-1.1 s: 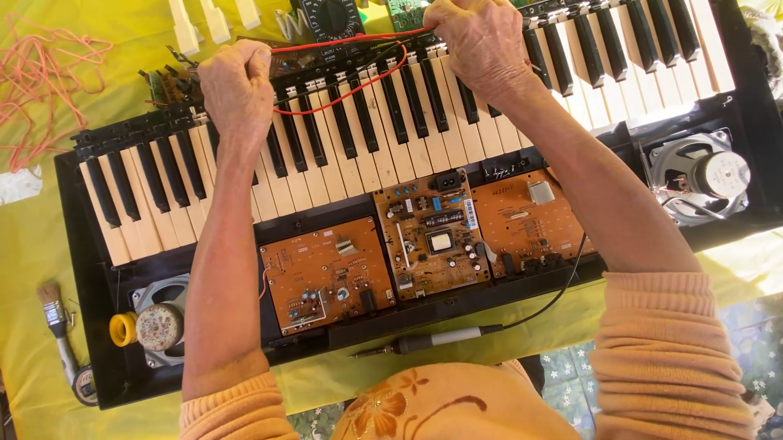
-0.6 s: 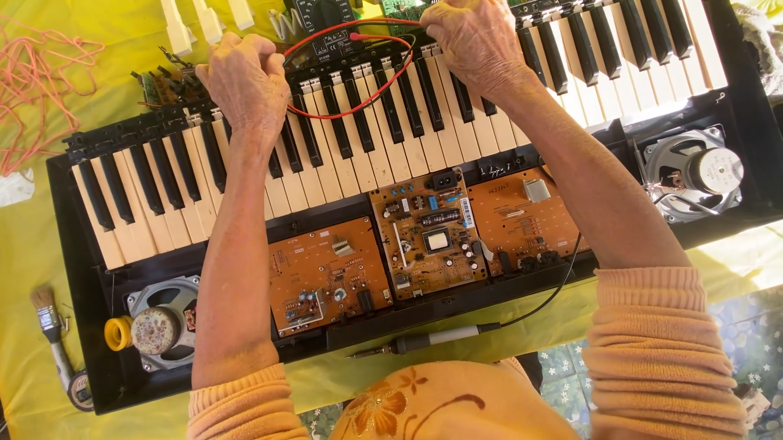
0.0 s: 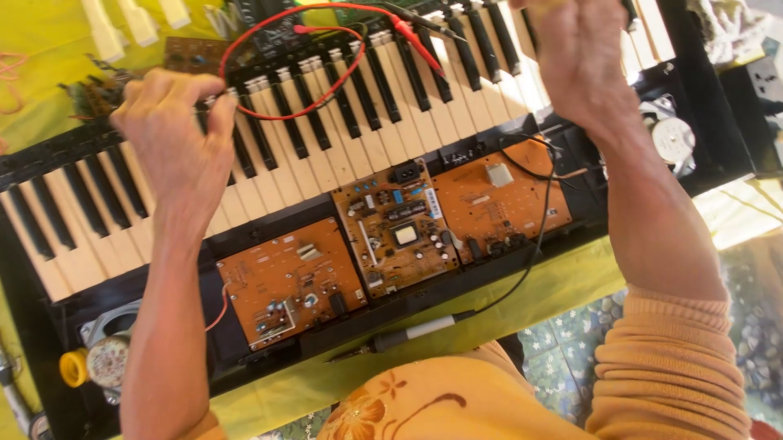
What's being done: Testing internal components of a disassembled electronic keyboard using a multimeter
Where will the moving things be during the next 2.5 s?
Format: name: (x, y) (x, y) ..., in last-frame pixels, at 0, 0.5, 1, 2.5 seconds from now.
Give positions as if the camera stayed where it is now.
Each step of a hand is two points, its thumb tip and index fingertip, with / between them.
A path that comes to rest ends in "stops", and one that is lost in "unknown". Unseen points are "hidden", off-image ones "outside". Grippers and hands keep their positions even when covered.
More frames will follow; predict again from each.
corded soldering iron with gray and black handle: (404, 334) (404, 334) (403, 336) (425, 316)
left hand: (218, 99)/(222, 89) (397, 340)/(388, 323) (429, 327)/(436, 318) (468, 296)/(473, 277)
right hand: outside/(521, 1) (603, 212)/(605, 208) (540, 219)/(549, 224) (538, 113)/(532, 119)

